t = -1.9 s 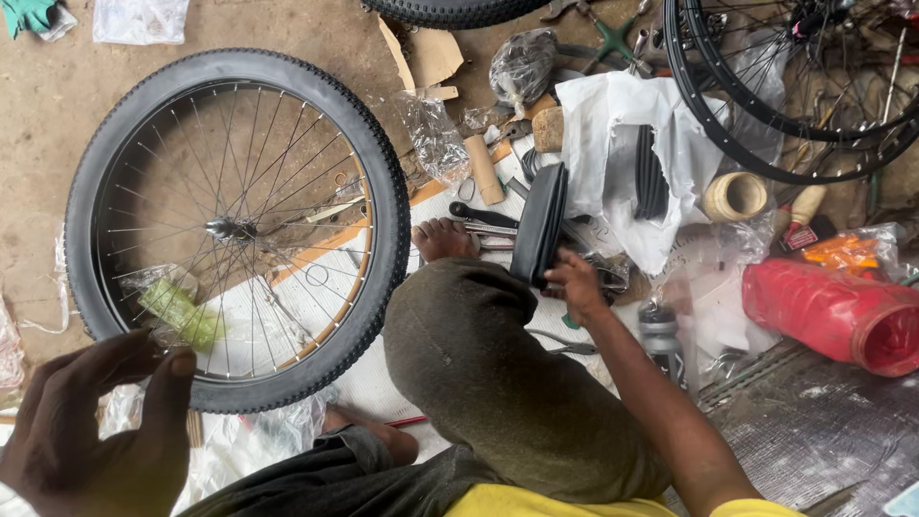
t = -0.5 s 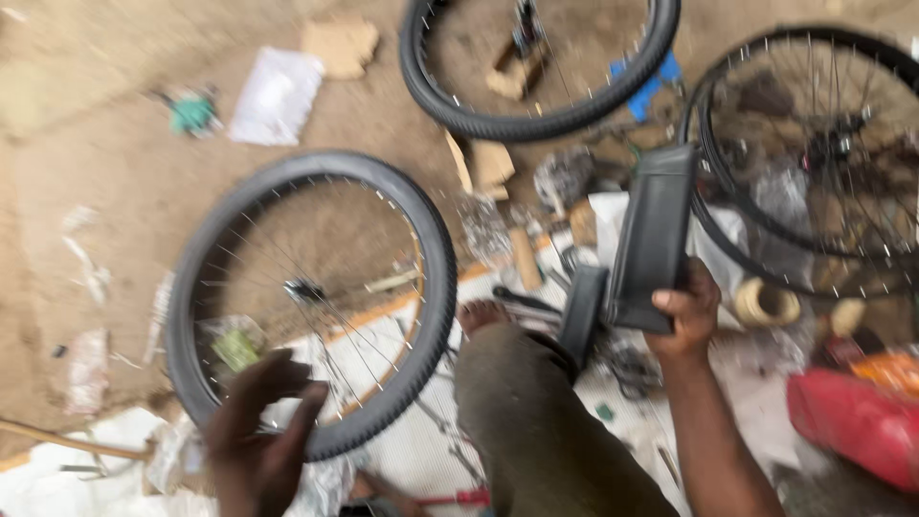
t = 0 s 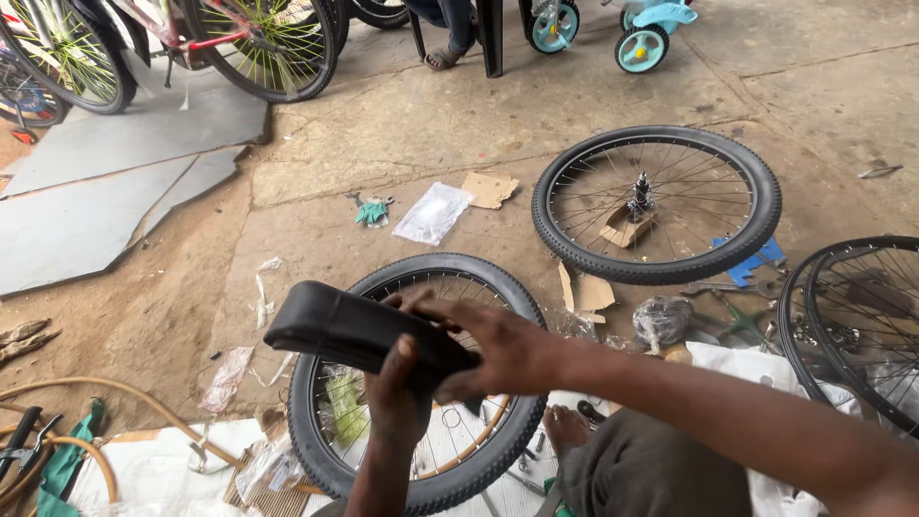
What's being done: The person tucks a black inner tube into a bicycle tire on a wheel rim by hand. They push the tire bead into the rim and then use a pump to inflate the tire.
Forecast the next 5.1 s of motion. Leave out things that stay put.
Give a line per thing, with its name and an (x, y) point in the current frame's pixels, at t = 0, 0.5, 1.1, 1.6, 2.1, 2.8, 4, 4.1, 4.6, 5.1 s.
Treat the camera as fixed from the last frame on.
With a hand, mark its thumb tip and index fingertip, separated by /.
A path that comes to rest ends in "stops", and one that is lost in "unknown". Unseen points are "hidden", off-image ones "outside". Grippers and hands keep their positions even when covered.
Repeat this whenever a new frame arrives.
black inner tube: (366, 333) (359, 312) (365, 408) (454, 445) (427, 401) (399, 416) (408, 391) (417, 389) (426, 382) (421, 390)
left hand: (412, 341)/(408, 297) (349, 350)/(335, 327) (333, 420)/(336, 381) (466, 449)/(456, 389) (410, 376)/(400, 372) (383, 363)/(389, 355) (477, 372)/(462, 398) (485, 374)/(461, 397) (474, 372)/(462, 413) (489, 382)/(468, 417)
right hand: (440, 402)/(416, 307) (409, 329)/(380, 267) (460, 434)/(448, 427) (472, 404)/(453, 412) (444, 343)/(442, 344) (426, 383)/(423, 379) (488, 414)/(490, 420) (498, 423)/(508, 430) (491, 409)/(479, 433) (495, 417)/(490, 414)

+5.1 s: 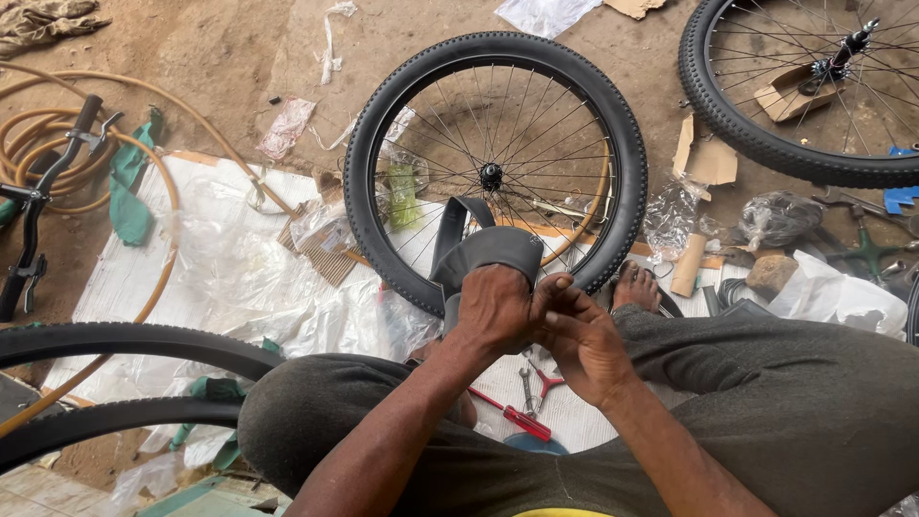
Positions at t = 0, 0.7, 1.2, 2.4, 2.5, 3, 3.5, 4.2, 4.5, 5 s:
black inner tube: (481, 258) (491, 253) (495, 258) (522, 336) (547, 339) (623, 249) (605, 159) (558, 86) (517, 170) (505, 191)
spoked bicycle wheel with black tire: (492, 178) (492, 178) (492, 178) (492, 178) (492, 178) (492, 178) (492, 178) (509, 183) (504, 173) (491, 151)
left hand: (569, 279)/(526, 304) (569, 275)/(523, 307) (572, 287)/(521, 311) (534, 273)/(571, 312) (543, 300)/(587, 313) (522, 275)/(549, 210) outside (402, 250)/(380, 260) (450, 285)/(445, 303) (434, 240)/(426, 255)
right hand: (554, 312)/(549, 307) (550, 312)/(542, 305) (541, 330)/(533, 296) (556, 301)/(535, 278) (560, 294)/(554, 277) (718, 285)/(725, 292) (700, 102)/(696, 128) (596, 154)/(598, 157) (526, 177)/(524, 173) (503, 271)/(495, 257)

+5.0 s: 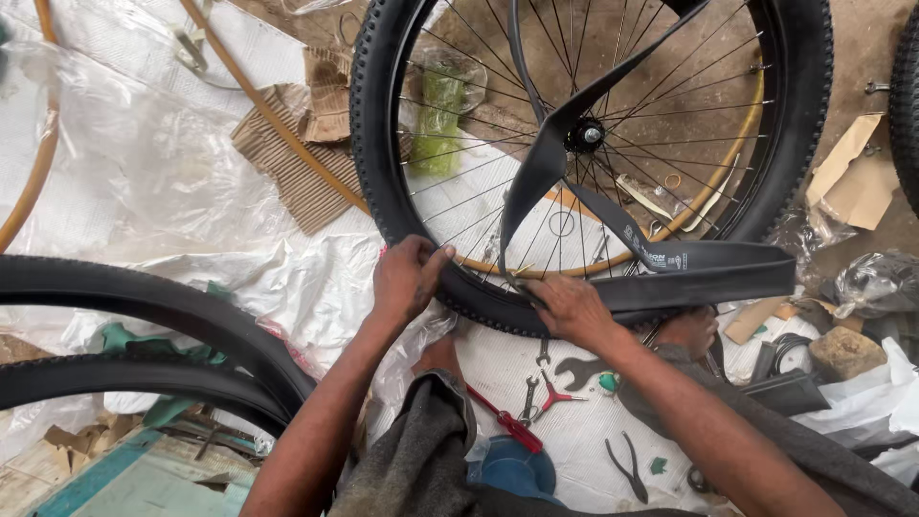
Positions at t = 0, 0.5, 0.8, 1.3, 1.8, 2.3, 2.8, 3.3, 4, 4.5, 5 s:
black inner tube: (574, 187) (549, 166) (605, 153) (562, 154) (579, 159) (574, 133) (544, 156) (545, 164) (551, 167) (558, 173) (551, 175)
spoked bicycle wheel with black tire: (589, 132) (588, 149) (588, 149) (585, 142) (594, 150) (583, 138) (577, 150) (583, 154) (585, 161) (592, 167) (584, 171)
left hand: (457, 248)/(435, 254) (483, 202)/(476, 210) (416, 243)/(413, 239) (435, 256)/(402, 220) (462, 312)/(475, 291) (482, 308)/(511, 288) (479, 324)/(489, 303) (469, 337)/(480, 323) (494, 335)/(494, 336) (502, 361)/(501, 335) (499, 337)/(500, 334)
right hand: (537, 303)/(531, 280) (583, 223)/(602, 201) (848, 80)/(842, 85) (521, 297)/(506, 269) (540, 306)/(511, 299) (550, 340)/(533, 335) (539, 340)/(522, 335) (544, 337)/(530, 332) (525, 329)/(544, 342) (513, 326)/(540, 327) (507, 336)/(537, 325)

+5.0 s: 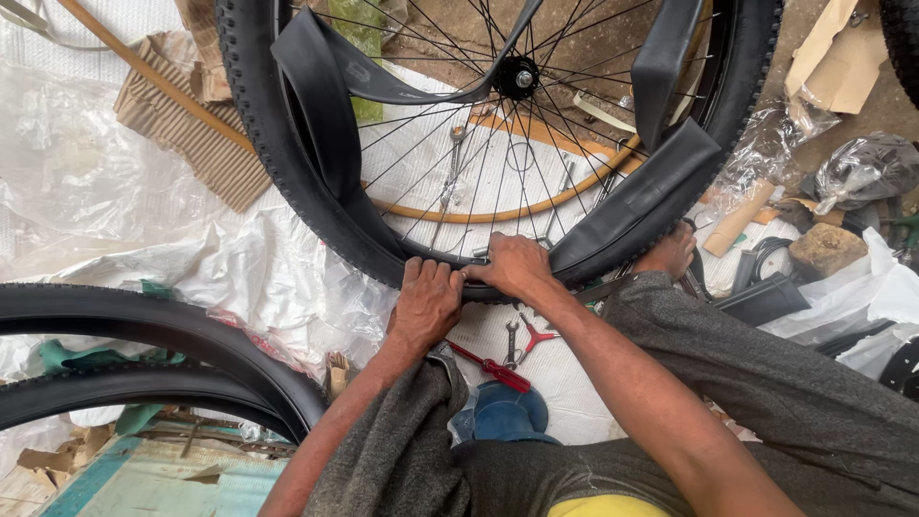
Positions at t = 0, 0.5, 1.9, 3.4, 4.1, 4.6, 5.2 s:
black inner tube: (481, 89) (483, 88) (468, 85) (472, 64) (461, 88) (476, 118) (482, 103)
spoked bicycle wheel with black tire: (511, 76) (515, 71) (500, 71) (503, 52) (490, 90) (511, 120) (519, 111)
small metal valve nut: hidden hidden (518, 258) (500, 222) (509, 241) (522, 273) hidden
left hand: (453, 280)/(454, 276) (455, 283)/(457, 268) (453, 277)/(457, 272) (457, 267)/(459, 259) (483, 251)/(474, 260) (488, 268)/(479, 276) (475, 272)/(471, 269)
right hand: (466, 276)/(498, 258) (490, 308)/(495, 274) (522, 255)/(507, 246) (505, 221)/(487, 216) (516, 225)/(500, 219) (533, 264)/(516, 253) (479, 249)/(474, 250)

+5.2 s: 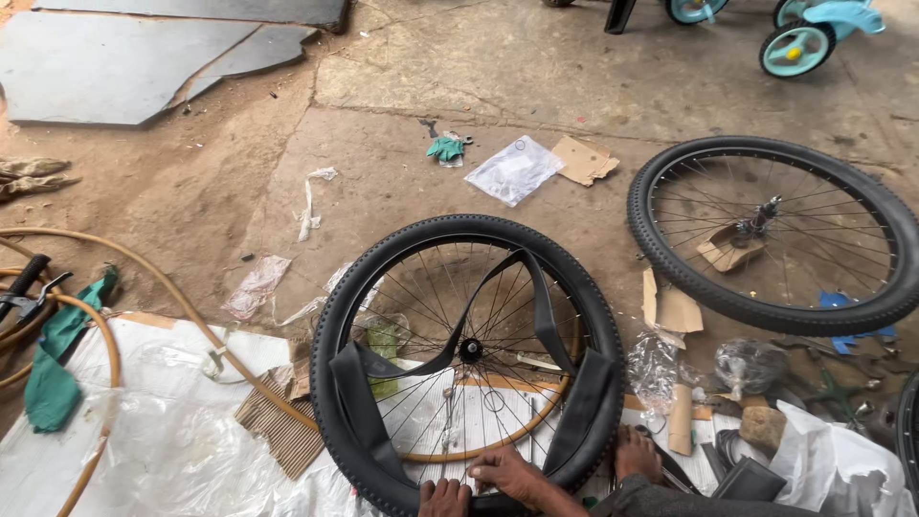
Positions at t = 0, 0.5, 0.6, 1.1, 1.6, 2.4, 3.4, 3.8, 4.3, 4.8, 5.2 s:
spoked bicycle wheel with black tire: (468, 359) (448, 359) (456, 361) (455, 359) (459, 354) (455, 345) (467, 348) (461, 340) (459, 340) (460, 352) (457, 340)
left hand: (462, 488)/(458, 485) (458, 491)/(456, 489) (460, 492)/(456, 492) (461, 497)/(456, 488) (462, 513)/(461, 493) (457, 506)/(457, 498) stops
right hand: (462, 466)/(459, 471) (467, 469)/(472, 468) (463, 475)/(469, 472) (464, 486)/(468, 482) (462, 486)/(474, 484) (467, 470)/(475, 467) (464, 473)/(473, 467) (468, 479)/(471, 467) (462, 479)/(465, 472) (468, 477)/(473, 468) (468, 484)/(472, 481)

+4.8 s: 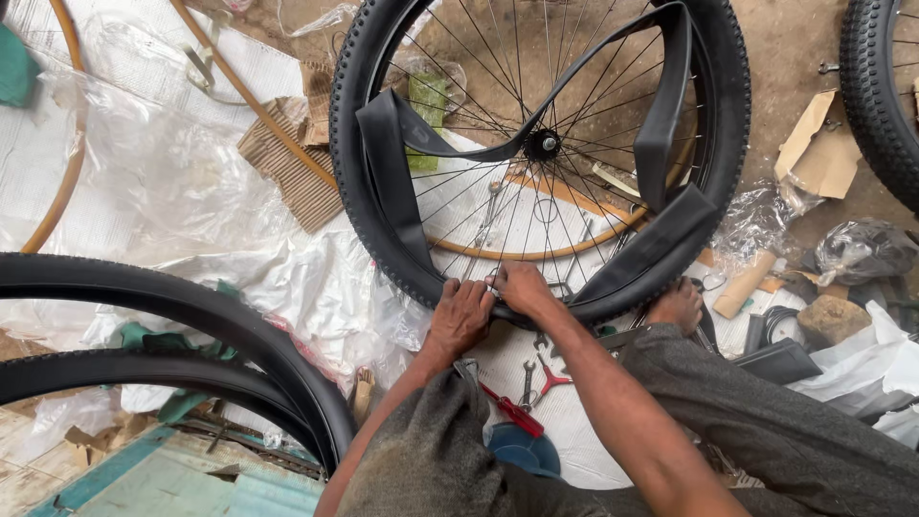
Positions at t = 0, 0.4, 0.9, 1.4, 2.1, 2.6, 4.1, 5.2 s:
black inner tube: (511, 149) (515, 132) (507, 144) (514, 118) (509, 115) (512, 109) (512, 107) (515, 117)
spoked bicycle wheel with black tire: (541, 142) (544, 124) (539, 138) (545, 120) (545, 118) (549, 113) (546, 109) (550, 119)
small metal valve nut: (491, 283) hidden hidden hidden (524, 251) (507, 245) (484, 258) (488, 266)
left hand: (482, 294)/(484, 291) (482, 299)/(485, 290) (481, 302)/(485, 294) (479, 306)/(481, 275) stops
right hand: (498, 274)/(505, 266) (495, 280)/(499, 277) (493, 281)/(507, 283) (514, 257)/(511, 253) (531, 249)/(519, 240) (507, 245)/(503, 238) (487, 251)/(496, 249) (491, 258)/(503, 258)

